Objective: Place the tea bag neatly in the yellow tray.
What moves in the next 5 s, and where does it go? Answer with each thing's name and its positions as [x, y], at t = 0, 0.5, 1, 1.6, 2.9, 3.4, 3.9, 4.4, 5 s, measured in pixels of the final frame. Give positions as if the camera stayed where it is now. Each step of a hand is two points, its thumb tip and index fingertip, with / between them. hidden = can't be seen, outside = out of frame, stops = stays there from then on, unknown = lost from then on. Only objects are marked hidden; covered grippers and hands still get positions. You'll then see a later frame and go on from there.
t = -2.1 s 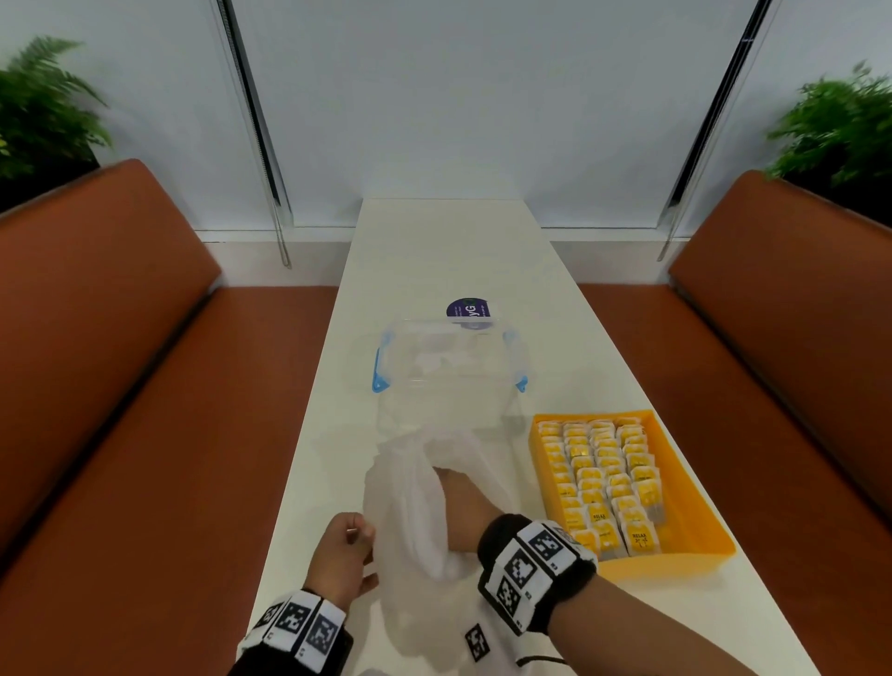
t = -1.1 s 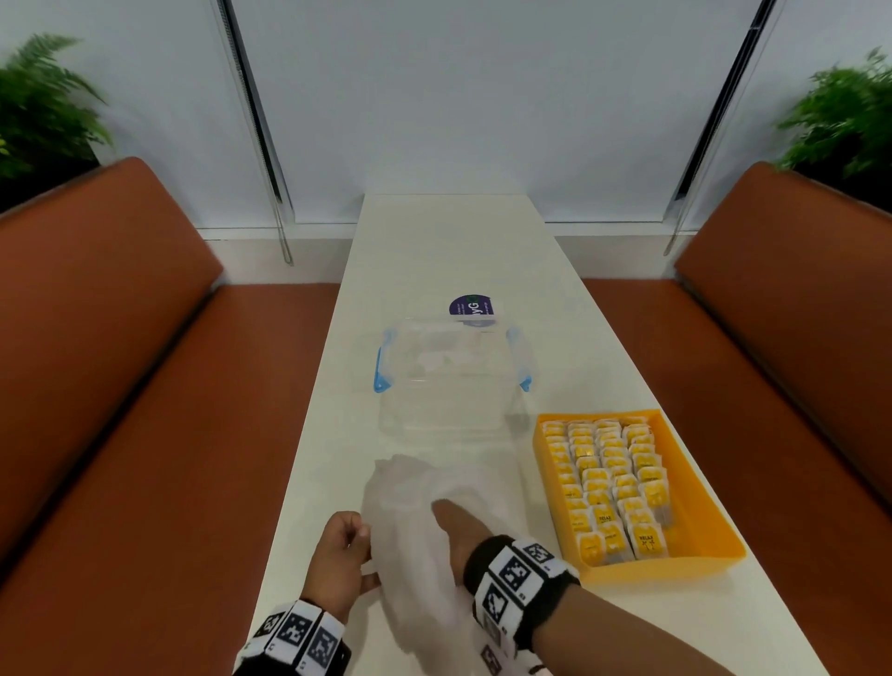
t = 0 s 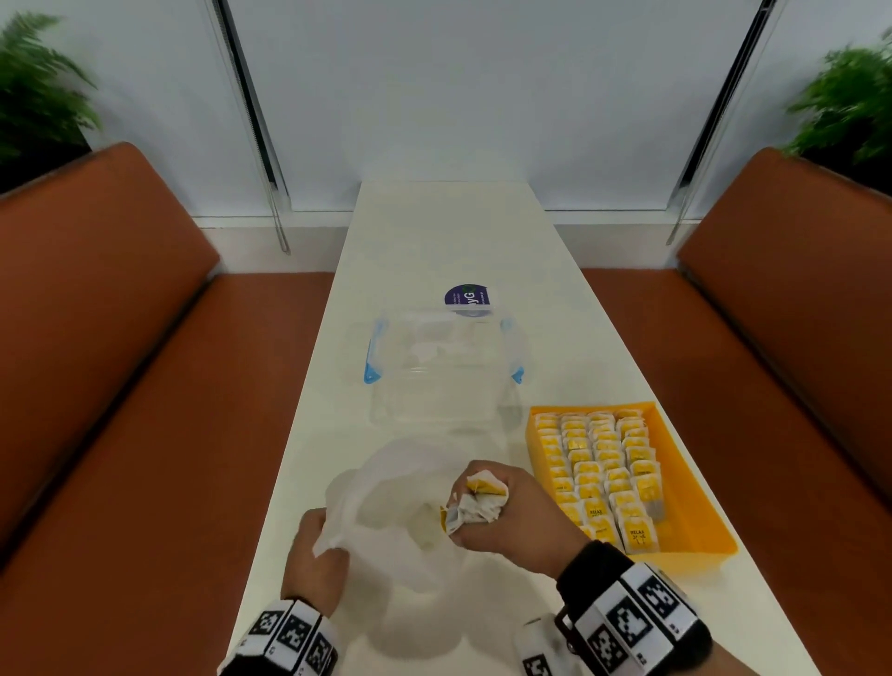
translucent white plastic bag: [401, 513] hidden hidden [344, 574] stops
bunch of yellow and white tea bags: [475, 503] [538, 388] [566, 449] [578, 458] [608, 487] [623, 486] [614, 495] [601, 493] [599, 495]
tea bag with yellow tag: hidden hidden hidden [631, 443] [652, 499] [673, 504] [700, 510] [700, 510] hidden
tea bag with yellow tag: hidden hidden hidden hidden hidden [631, 464] [647, 461] [681, 486] [657, 513]
left hand: [338, 552]/[339, 524] [454, 368]/[420, 353] [558, 420]/[574, 411] [592, 440]/[595, 420] [636, 465]/[613, 454] [638, 472]/[645, 462] [626, 482]/[633, 458] [609, 479]/[621, 461] [606, 481]/[618, 460]
right hand: [448, 533]/[456, 514] [495, 433]/[506, 399] [545, 500]/[548, 430] [624, 443]/[636, 416] [666, 467]/[651, 470] [635, 471]/[643, 455] [657, 446]/[661, 436] [694, 466]/[706, 486] [675, 484]/[674, 502]

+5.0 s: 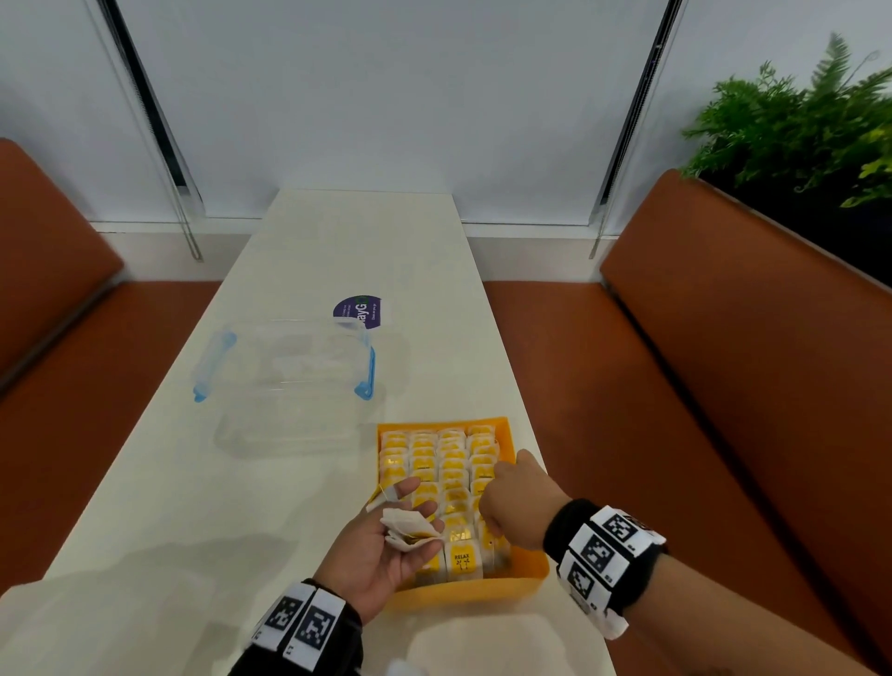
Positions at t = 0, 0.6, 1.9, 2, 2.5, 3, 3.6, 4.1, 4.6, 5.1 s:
bunch of yellow and white tea bags: [404, 521] [406, 517] [422, 521] [417, 523] [411, 524] [415, 519] [417, 505] [409, 492] [411, 509] [403, 497]
tea bag with yellow tag: hidden hidden [469, 480] [487, 482] [495, 500] [505, 540] [499, 553] [499, 553] [499, 553] hidden
tea bag with yellow tag: hidden hidden hidden hidden hidden hidden hidden [471, 498] [495, 497] [501, 547]
left hand: [415, 505]/[429, 483] [417, 500]/[430, 479] [435, 496]/[448, 485] [429, 496]/[442, 486] [429, 498]/[441, 487] [431, 497]/[444, 488] [429, 481]/[442, 471] [429, 511]/[434, 493] [440, 469]/[430, 491] [413, 469]/[439, 466]
right hand: [504, 504]/[505, 523] [506, 544]/[506, 560] [463, 459]/[486, 468] [475, 460]/[493, 463] [482, 479]/[465, 498] [514, 528]/[505, 517] [458, 478]/[464, 466] [479, 485]/[471, 485] [514, 498]/[490, 492] [511, 531]/[497, 526]

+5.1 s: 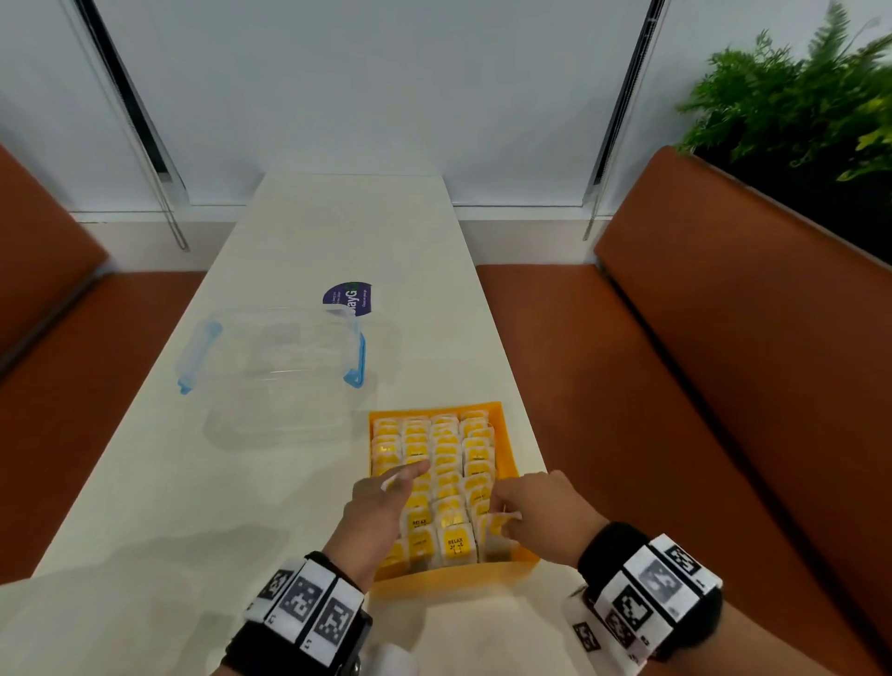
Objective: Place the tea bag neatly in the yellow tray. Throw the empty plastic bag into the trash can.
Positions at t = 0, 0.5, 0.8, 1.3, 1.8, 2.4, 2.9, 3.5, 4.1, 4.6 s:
translucent white plastic bag: [109, 623] [109, 623] [109, 623] [109, 623] [109, 623] [74, 655] outside [285, 623] outside outside
bunch of yellow and white tea bags: [394, 485] [397, 486] [408, 514] [432, 547] hidden hidden hidden hidden hidden hidden
left hand: [405, 456]/[430, 452] [420, 465]/[441, 465] [427, 508]/[433, 502] [420, 536]/[438, 525] [423, 537]/[443, 495] [149, 552]/[97, 482] [124, 646]/[164, 566] [335, 654]/[316, 576] outside outside
right hand: [505, 516]/[491, 511] [505, 515]/[487, 506] [503, 521]/[497, 524] [480, 478]/[483, 458] [493, 468]/[490, 455] [257, 580]/[261, 481] outside/[156, 576] [312, 617]/[342, 574] outside outside

